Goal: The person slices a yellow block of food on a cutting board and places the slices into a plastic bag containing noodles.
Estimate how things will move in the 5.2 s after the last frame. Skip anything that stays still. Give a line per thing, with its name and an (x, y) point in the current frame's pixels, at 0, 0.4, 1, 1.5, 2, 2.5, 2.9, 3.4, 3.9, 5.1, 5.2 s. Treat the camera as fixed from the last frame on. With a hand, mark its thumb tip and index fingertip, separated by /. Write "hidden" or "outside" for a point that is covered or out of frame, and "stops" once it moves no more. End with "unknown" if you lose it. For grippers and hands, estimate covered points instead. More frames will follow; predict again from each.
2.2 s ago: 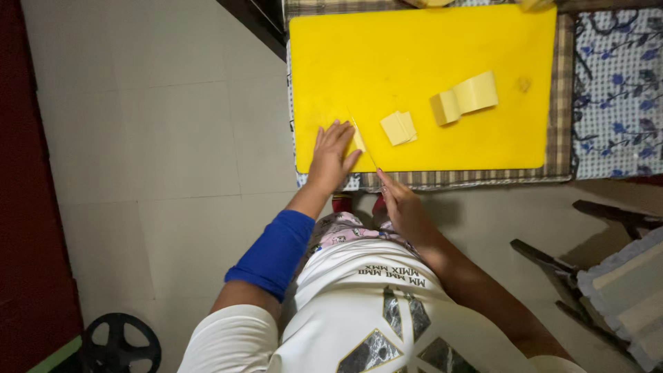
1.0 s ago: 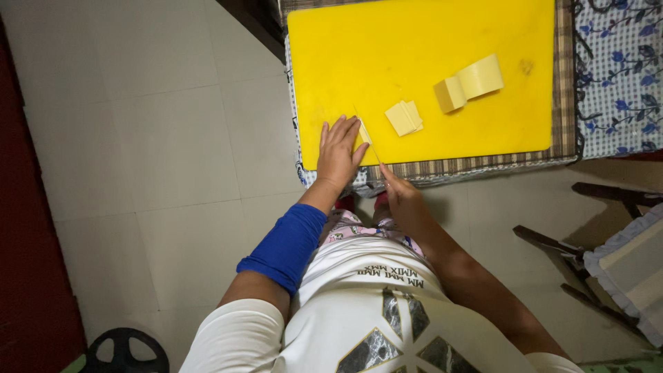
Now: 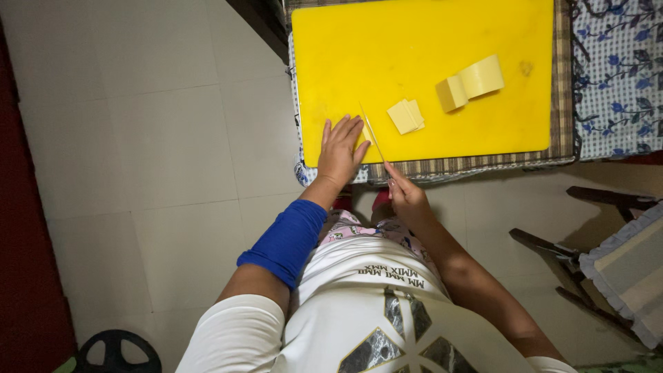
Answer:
black-handled kitchen knife: (384, 163) (382, 164) (383, 162) (384, 163) (381, 165) (382, 169) (389, 169) (401, 166) (414, 151) (439, 145) (440, 145)
pale yellow cheese slice: (367, 132) (366, 131) (365, 131) (366, 130) (366, 131) (365, 132) (368, 128) (375, 117) (385, 100) (387, 90) (387, 90)
right hand: (390, 184)/(386, 165) (388, 187)/(384, 167) (390, 184)/(385, 166) (389, 187)/(386, 168) (387, 188)/(383, 169) (390, 187)/(384, 167) (396, 192)/(389, 170) (407, 186)/(400, 163) (422, 170)/(413, 146) (459, 152)/(441, 129) (459, 153)/(442, 128)

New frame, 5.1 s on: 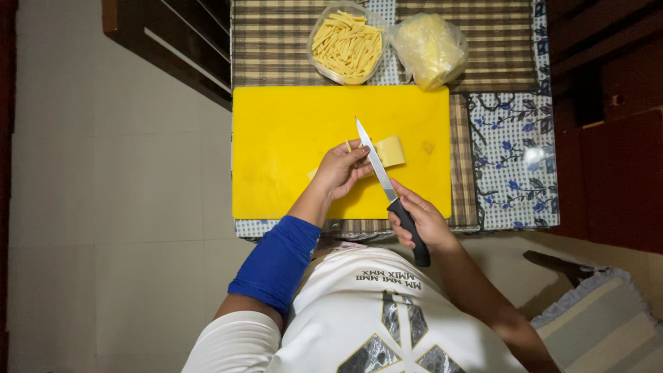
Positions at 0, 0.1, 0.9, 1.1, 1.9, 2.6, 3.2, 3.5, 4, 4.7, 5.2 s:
black-handled kitchen knife: (391, 193) (392, 193) (438, 196) (443, 198) (376, 216) (371, 230) (376, 230) (352, 217) (343, 210) stops
pale yellow cheese slice: (349, 147) (349, 147) (346, 41) hidden hidden hidden hidden hidden hidden hidden hidden
pale yellow cheese slice: (312, 174) (312, 174) (312, 174) (312, 174) (312, 174) (339, 193) (328, 200) (322, 191) (325, 183) stops
left hand: (365, 149)/(371, 144) (365, 149)/(372, 145) (358, 49)/(353, 41) (350, 38)/(329, 17) (337, 192)/(329, 168) (343, 192)/(338, 168) (337, 190)/(335, 180) (325, 188)/(324, 171) (331, 192)/(326, 172) stops
right hand: (405, 199)/(392, 180) (406, 199)/(393, 179) (454, 202)/(440, 183) (463, 205)/(446, 186) (382, 234)/(377, 214) (373, 249)/(373, 229) (372, 251)/(379, 227) (352, 239)/(353, 217) (348, 229)/(345, 210) stops

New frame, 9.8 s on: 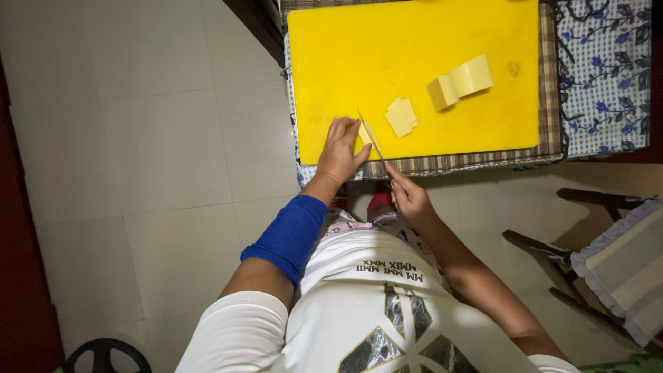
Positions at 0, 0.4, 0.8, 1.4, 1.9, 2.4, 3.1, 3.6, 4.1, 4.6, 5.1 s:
left hand: (368, 145)/(357, 121) (367, 146)/(359, 122) (367, 147)/(358, 123) (367, 148)/(358, 123) (367, 148)/(356, 123) (367, 150)/(358, 124) (369, 154)/(366, 134) (368, 152)/(366, 135) (368, 153)/(366, 137) (369, 154)/(367, 137) (366, 151)/(363, 133)

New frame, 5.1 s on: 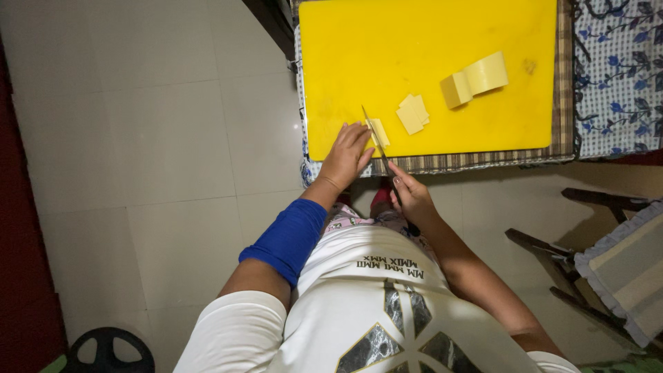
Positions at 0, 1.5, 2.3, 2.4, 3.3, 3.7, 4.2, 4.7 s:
black-handled kitchen knife: (387, 167) (399, 172) (417, 171) (413, 170) (423, 180) (404, 175) (411, 170) (454, 165)
pale yellow cheese slice: (378, 133) (371, 124) (346, 131) (342, 133) (330, 142) (334, 143) (332, 136) (361, 23)
left hand: (370, 150)/(368, 131) (366, 129)/(371, 123) (353, 139)/(338, 127) (353, 140)/(335, 129) (336, 146)/(328, 140) (337, 147)/(332, 141) (340, 138)/(335, 133) (368, 23)/(365, 20)
right hand: (395, 182)/(388, 166) (416, 178)/(401, 160) (426, 173)/(414, 171) (419, 169)/(408, 169) (432, 181)/(416, 177) (411, 171)/(398, 171) (420, 170)/(406, 166) (471, 171)/(451, 160)

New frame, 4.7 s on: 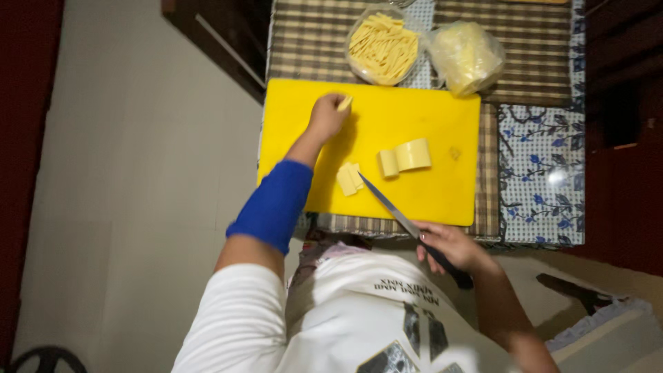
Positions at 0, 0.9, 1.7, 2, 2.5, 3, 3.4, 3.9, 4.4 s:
black-handled kitchen knife: (412, 229) (421, 226) (394, 236) (396, 234) (376, 231) (359, 213) (358, 214) (358, 213) (364, 213)
pale yellow cheese slice: (346, 181) (346, 181) (360, 190) (366, 193) (349, 189) stops
left hand: (350, 104)/(348, 102) (340, 151)/(334, 141) (356, 195)/(349, 181) (359, 194)/(353, 187) (342, 185)/(338, 181) (346, 191)/(346, 175) stops
right hand: (426, 236)/(411, 225) (432, 237)/(419, 227) (395, 252)/(397, 234) (395, 253)/(399, 235) (376, 250)/(378, 230) (359, 234)/(359, 214) (359, 235)/(359, 213) (362, 235)/(360, 215) (364, 234)/(364, 215)

